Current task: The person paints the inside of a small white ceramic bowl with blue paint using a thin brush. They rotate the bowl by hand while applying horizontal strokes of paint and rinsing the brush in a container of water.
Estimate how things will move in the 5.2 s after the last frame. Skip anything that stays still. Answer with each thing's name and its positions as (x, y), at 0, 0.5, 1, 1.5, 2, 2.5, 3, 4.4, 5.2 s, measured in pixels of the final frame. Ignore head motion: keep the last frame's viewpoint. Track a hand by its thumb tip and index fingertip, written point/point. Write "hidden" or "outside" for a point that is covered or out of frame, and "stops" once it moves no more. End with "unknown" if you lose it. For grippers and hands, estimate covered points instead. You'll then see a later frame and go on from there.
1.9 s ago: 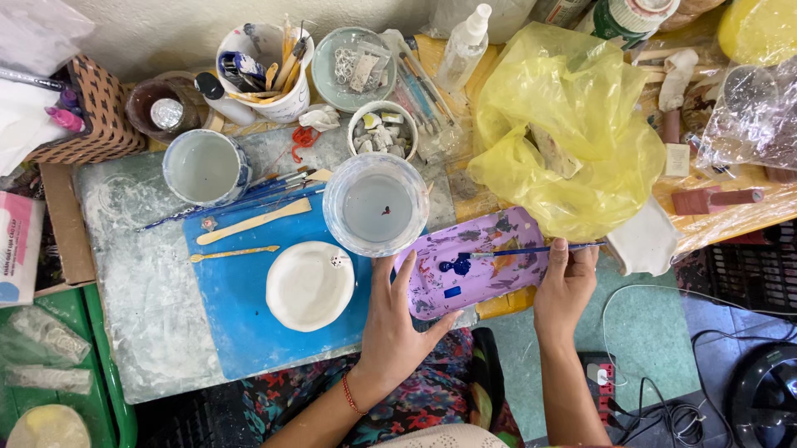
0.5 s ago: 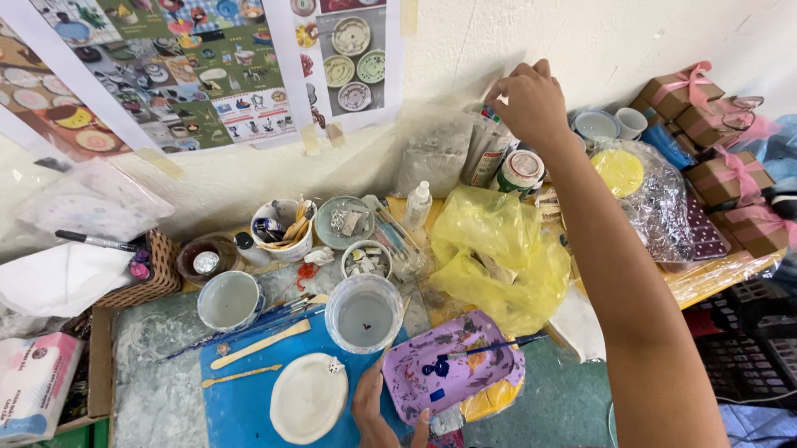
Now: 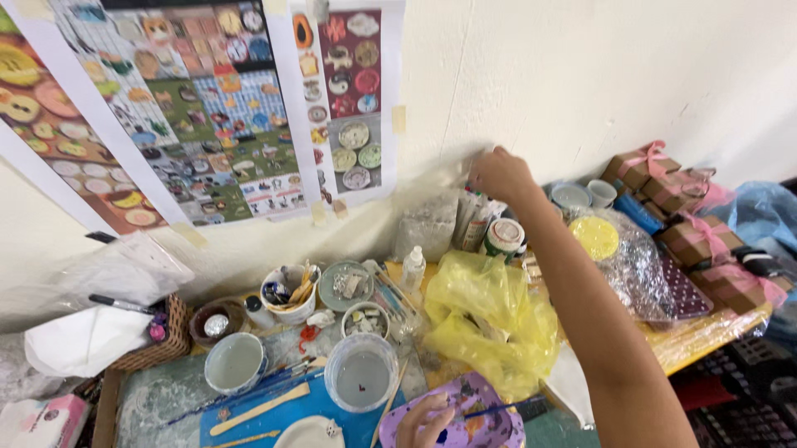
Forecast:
small white ceramic bowl with cat figure: (309, 436) (309, 436) (309, 436) (309, 436) (309, 436) (309, 436) (309, 436) (357, 429) (378, 430)
blue-handled flat paintbrush: (496, 408) (496, 408) (496, 408) (496, 408) (496, 408) (496, 408) (496, 408) (496, 408) (517, 398)
pair of white markers with teal ends: hidden hidden (497, 239) (454, 383) outside (324, 389) (316, 405) outside outside
left hand: (448, 422)/(449, 408) (454, 403)/(438, 375) (433, 390)/(399, 347) (421, 428)/(425, 402) outside (305, 432)/(306, 409) (302, 429)/(286, 391) outside/(344, 423) (351, 446)/(329, 410)
right hand: (473, 180)/(476, 178) (476, 167)/(480, 161) (563, 217)/(556, 209) (480, 364)/(464, 346) outside outside/(419, 426) outside/(420, 414) outside/(404, 433) (577, 406)/(572, 409)

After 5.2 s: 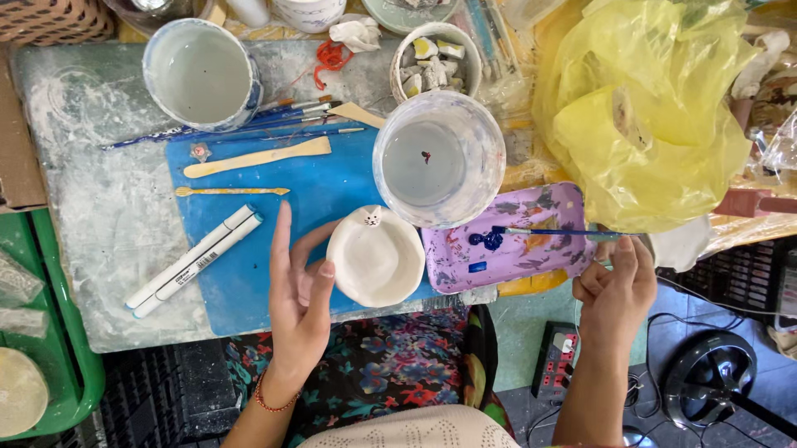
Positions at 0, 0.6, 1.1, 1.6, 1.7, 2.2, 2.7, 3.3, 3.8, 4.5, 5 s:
small white ceramic bowl with cat figure: (375, 256) (370, 256) (331, 268) (292, 268) (295, 268) (302, 270) (305, 272) (308, 272) (309, 269) (291, 267) (293, 266)
blue-handled flat paintbrush: (567, 231) (576, 244) (525, 294) (527, 301) (521, 304) (516, 318) (552, 318) (554, 301) (452, 323) (346, 319) (350, 317)
left hand: (327, 266)/(287, 209) (324, 256)/(314, 207) (338, 258)/(347, 215) (351, 255)/(345, 214) (354, 248)/(349, 214) (365, 268)/(352, 206) (379, 273)/(350, 200) (396, 313)/(337, 208) (405, 312)/(328, 231) (401, 312)/(312, 237) (400, 315)/(312, 235)
right hand: (626, 246)/(612, 246) (636, 242)/(617, 246) (622, 277)/(593, 288) (561, 284)/(615, 310) (557, 285)/(609, 311) (595, 323)/(593, 294) (577, 284)/(666, 322) (640, 302)/(612, 299) (525, 342)/(536, 321) (418, 316)/(433, 326) (423, 319)/(434, 320)

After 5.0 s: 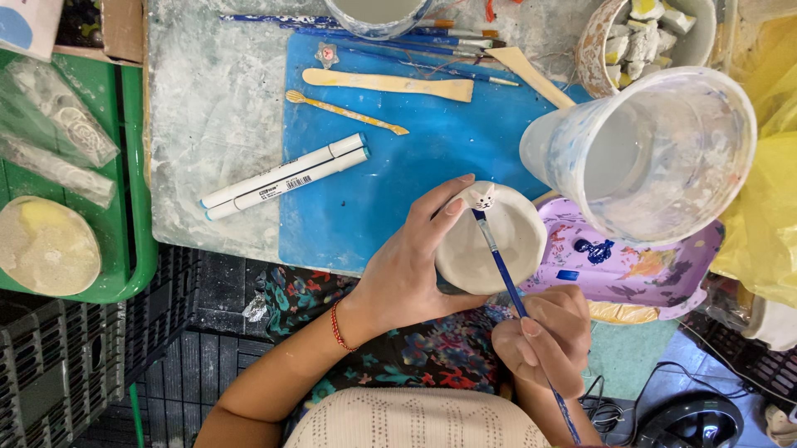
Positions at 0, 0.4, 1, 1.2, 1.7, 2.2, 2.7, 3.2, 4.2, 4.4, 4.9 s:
blue-handled flat paintbrush: (522, 315) (525, 311) (528, 311) (529, 312) (531, 316) (536, 322) (540, 332) (545, 341) (612, 351) (639, 348) (580, 335)
left hand: (487, 301)/(460, 193) (487, 301)/(463, 195) (489, 297)/(465, 194) (489, 296)/(467, 195) (489, 296)/(467, 196) (487, 300)/(468, 197) (487, 299)/(468, 196) (489, 295)/(469, 193) (497, 299)/(475, 200) (492, 301)/(474, 205) (498, 298)/(462, 199)
right hand: (525, 318)/(544, 326) (522, 335)/(547, 324) (529, 337)/(550, 322) (530, 338)/(551, 324) (534, 342)/(555, 328) (544, 349)/(563, 341) (552, 370)/(577, 351) (559, 377)/(584, 364) (661, 396)/(681, 365) (679, 372)/(685, 338) (580, 353)/(621, 333)

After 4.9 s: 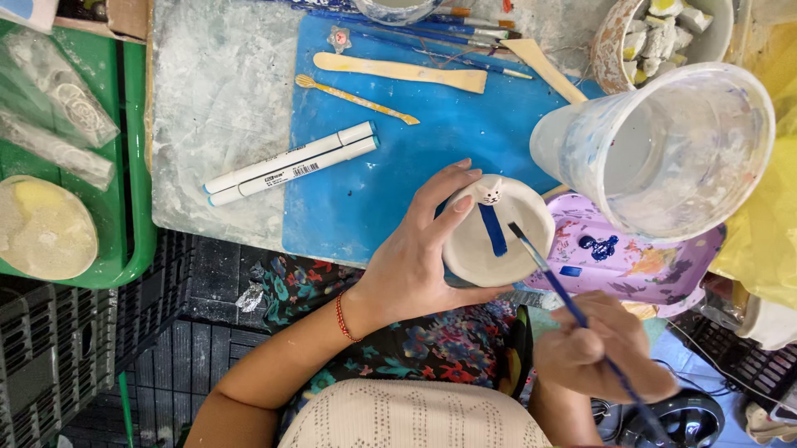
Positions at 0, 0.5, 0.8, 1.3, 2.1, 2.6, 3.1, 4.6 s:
blue-handled flat paintbrush: (588, 330) (545, 319) (535, 316) (536, 315) (544, 321) (551, 330) (557, 344) (635, 292)
right hand: (588, 348)/(628, 329) (532, 308)/(551, 301) (520, 305)/(544, 301) (519, 294)/(540, 291) (531, 305)/(558, 304) (547, 324)/(567, 325) (556, 334)/(573, 335) (638, 286)/(632, 276)

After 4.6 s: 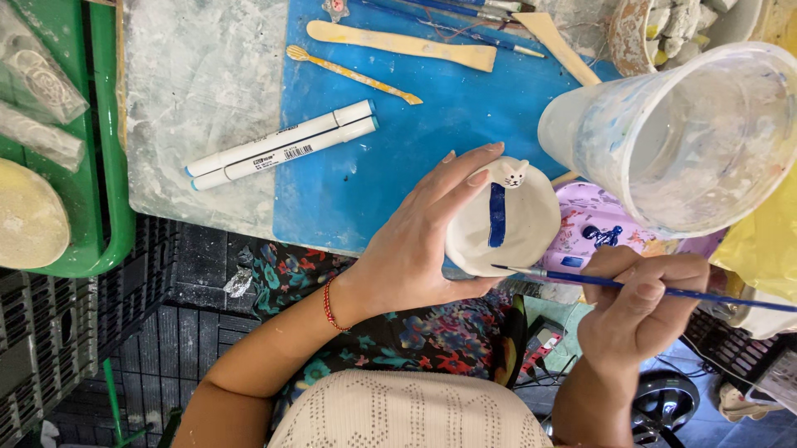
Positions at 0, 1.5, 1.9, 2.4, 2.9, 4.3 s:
blue-handled flat paintbrush: (648, 289) (595, 265) (632, 293) (728, 353) (658, 348) (533, 313)
right hand: (653, 283)/(643, 271) (524, 244)/(561, 232) (565, 262)/(585, 263) (766, 385)/(756, 350) (694, 365)/(675, 346) (534, 346)/(541, 314)

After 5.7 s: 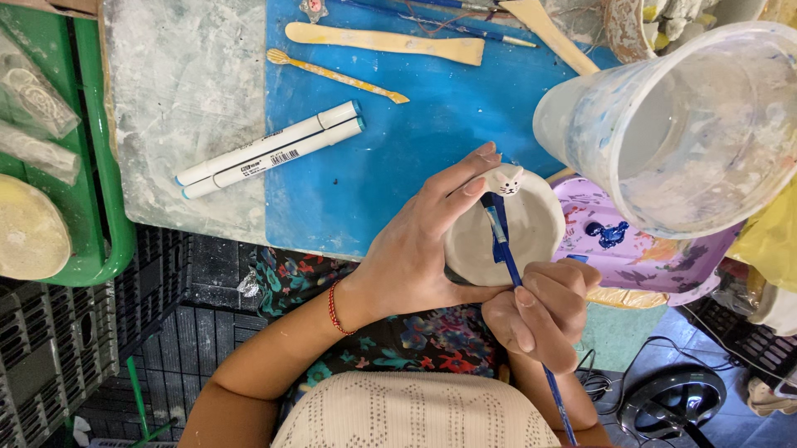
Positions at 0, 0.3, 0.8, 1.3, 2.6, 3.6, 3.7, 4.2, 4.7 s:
blue-handled flat paintbrush: (530, 316) (531, 316) (530, 317) (529, 318) (528, 340) (545, 324) (543, 318) (540, 317) (539, 327)
right hand: (519, 319)/(529, 303) (519, 331)/(532, 305) (519, 284)/(531, 304) (521, 313)/(533, 312) (530, 360)/(538, 342) (547, 329)/(557, 326) (538, 320)/(553, 323) (525, 301)/(537, 305) (532, 325)/(541, 310)

